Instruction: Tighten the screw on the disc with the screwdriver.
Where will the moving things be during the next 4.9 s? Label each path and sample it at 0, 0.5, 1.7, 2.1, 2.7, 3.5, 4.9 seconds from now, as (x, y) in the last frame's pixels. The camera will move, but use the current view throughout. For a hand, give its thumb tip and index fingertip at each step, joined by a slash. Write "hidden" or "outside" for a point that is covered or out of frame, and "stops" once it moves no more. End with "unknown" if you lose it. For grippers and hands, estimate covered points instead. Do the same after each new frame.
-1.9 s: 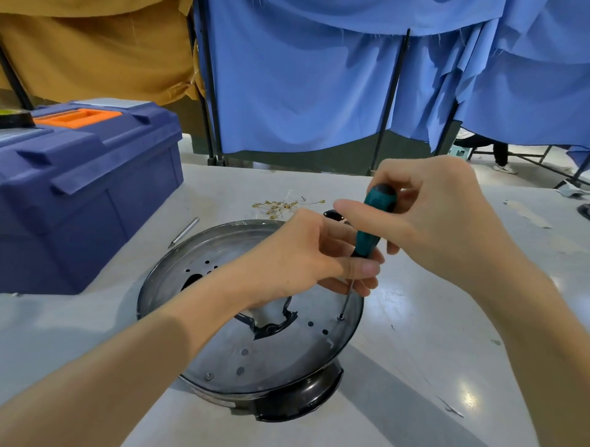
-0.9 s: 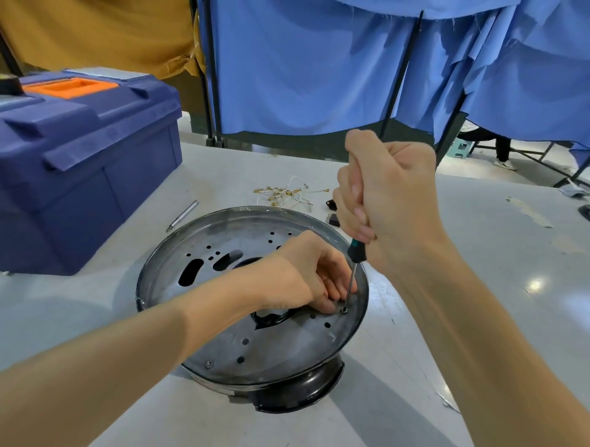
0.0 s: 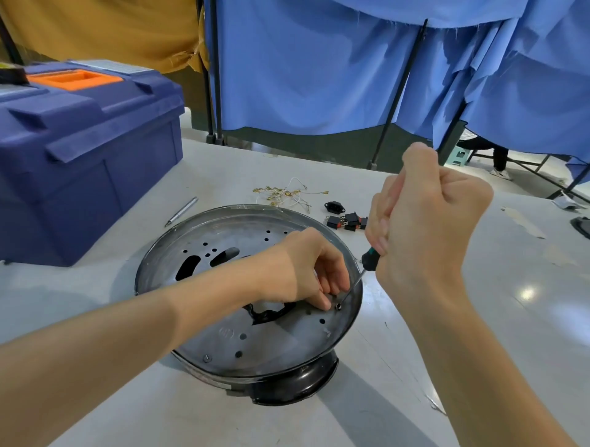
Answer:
teal-handled screwdriver: (371, 258) (365, 241) (360, 217) (350, 226) (346, 218) (346, 228) (352, 230)
left hand: (327, 310)/(345, 293) (330, 300)/(343, 279) (366, 236)/(368, 244) (365, 247)/(364, 244) (359, 242)/(361, 246) (361, 254)/(354, 251) (366, 255)/(358, 257)
right hand: (401, 160)/(402, 222) (391, 144)/(393, 206) (369, 125)/(356, 185) (371, 132)/(356, 194) (339, 126)/(338, 189) (345, 128)/(355, 190) (359, 148)/(363, 188)

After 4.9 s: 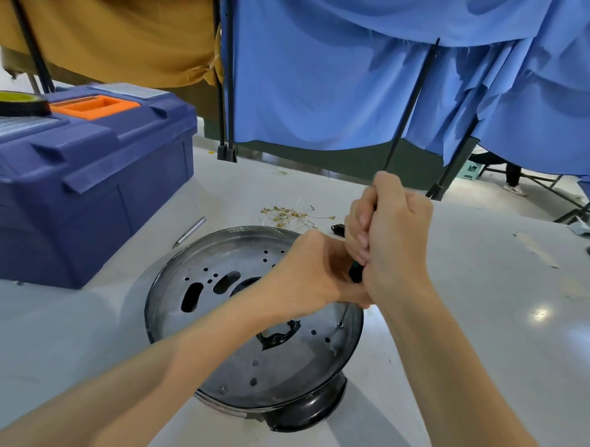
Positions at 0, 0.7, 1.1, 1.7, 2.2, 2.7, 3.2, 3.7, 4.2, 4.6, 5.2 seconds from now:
teal-handled screwdriver: (357, 270) (360, 265) (356, 263) (358, 269) (377, 274) (372, 258) (363, 269) (372, 279) (368, 262) (369, 262) (358, 272)
left hand: (370, 294)/(362, 297) (371, 281)/(373, 289) (370, 283)/(373, 292) (371, 284)/(370, 294) (374, 285)/(385, 288) (370, 287)/(375, 292) (367, 286)/(376, 293) (368, 293)/(379, 295) (370, 280)/(372, 286) (369, 276)/(375, 282) (366, 284)/(371, 288)
right hand: (366, 188)/(368, 233) (355, 166)/(371, 229) (349, 165)/(363, 227) (339, 170)/(371, 232) (369, 171)/(400, 233) (336, 173)/(370, 243) (342, 168)/(366, 234) (349, 174)/(389, 243) (344, 164)/(372, 236) (376, 167)/(378, 232) (336, 170)/(369, 236)

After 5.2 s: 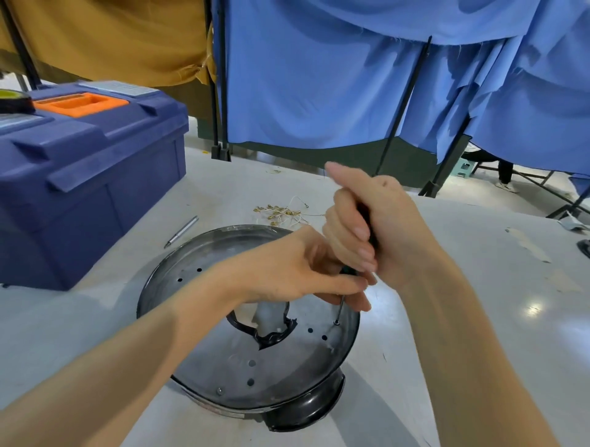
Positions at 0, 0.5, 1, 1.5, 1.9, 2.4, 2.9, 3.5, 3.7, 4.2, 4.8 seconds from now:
teal-handled screwdriver: (350, 268) (361, 268) (352, 269) (352, 259) (361, 265) (359, 267) (362, 266) (358, 263) (355, 261) (351, 261) (350, 257)
left hand: (359, 281)/(363, 284) (364, 279)/(367, 284) (365, 284)/(365, 283) (366, 276)/(367, 284) (370, 280)/(366, 290) (366, 283)/(370, 294) (370, 278)/(373, 280) (369, 277)/(371, 293) (364, 275)/(370, 281) (361, 282)/(365, 294) (354, 270)/(365, 267)
right hand: (327, 165)/(360, 231) (342, 161)/(381, 231) (333, 154)/(366, 230) (341, 156)/(363, 222) (390, 175)/(372, 228) (392, 177)/(364, 231) (401, 179)/(373, 229) (376, 175)/(368, 221) (331, 164)/(362, 228) (358, 162)/(349, 223) (358, 205)/(335, 207)

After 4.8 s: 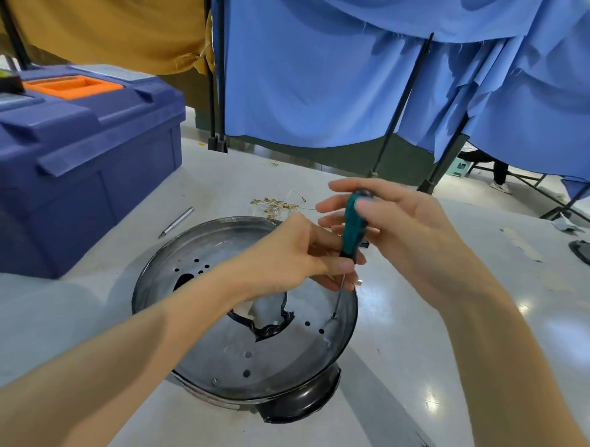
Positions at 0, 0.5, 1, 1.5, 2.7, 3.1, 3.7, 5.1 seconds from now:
teal-handled screwdriver: (348, 251) (347, 250) (355, 248) (364, 258) (359, 258) (350, 264) (362, 259) (353, 281)
left hand: (351, 264)/(362, 261) (338, 266)/(358, 262) (351, 264)/(369, 268) (350, 273)/(372, 274) (362, 273)/(376, 274) (349, 275)/(365, 269) (356, 276)/(375, 279) (349, 276)/(367, 269)
right hand: (358, 198)/(334, 199) (356, 216)/(350, 182) (346, 211)/(359, 194) (345, 214)/(358, 210) (400, 155)/(351, 216) (316, 163)/(354, 224) (383, 166)/(376, 216) (431, 176)/(360, 227)

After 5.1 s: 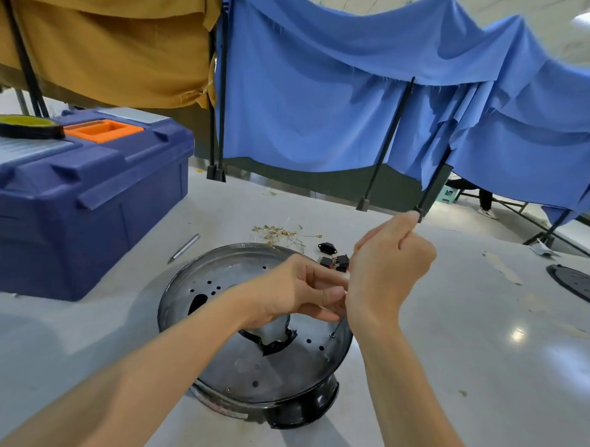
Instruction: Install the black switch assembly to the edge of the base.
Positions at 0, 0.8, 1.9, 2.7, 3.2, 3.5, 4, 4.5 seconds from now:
teal-handled screwdriver: (347, 300) hidden hidden hidden (387, 304) (381, 313) (388, 314) (387, 314)
long silver screw: hidden hidden (338, 296) (338, 269) (307, 260) (291, 275) (291, 281) (294, 284)
left hand: (343, 296)/(359, 289) (309, 301)/(305, 298) (285, 269)/(280, 265) (292, 263)/(294, 252) (308, 250)/(309, 255) (286, 271)/(293, 271) (284, 267)/(294, 272) (296, 266)/(303, 268)
right hand: (408, 212)/(351, 253) (346, 298)/(347, 306) (351, 296)/(348, 292) (347, 273)/(348, 284) (325, 253)/(325, 260) (322, 277)/(312, 268) (331, 286)/(324, 285) (333, 286)/(325, 287)

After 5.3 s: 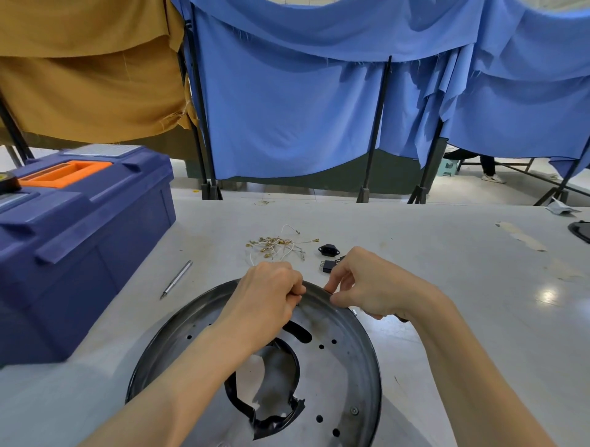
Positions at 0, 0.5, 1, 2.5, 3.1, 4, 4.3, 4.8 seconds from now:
teal-handled screwdriver: (401, 318) (401, 318) (401, 319) (400, 320) (399, 321) (399, 321) (397, 321) (390, 326)
left hand: (300, 284)/(301, 286) (301, 280)/(300, 284) (307, 284)/(303, 286) (303, 283)/(296, 293) (297, 294)/(289, 302) (307, 304)/(305, 298) (294, 296)/(299, 292) (289, 293)/(303, 279)

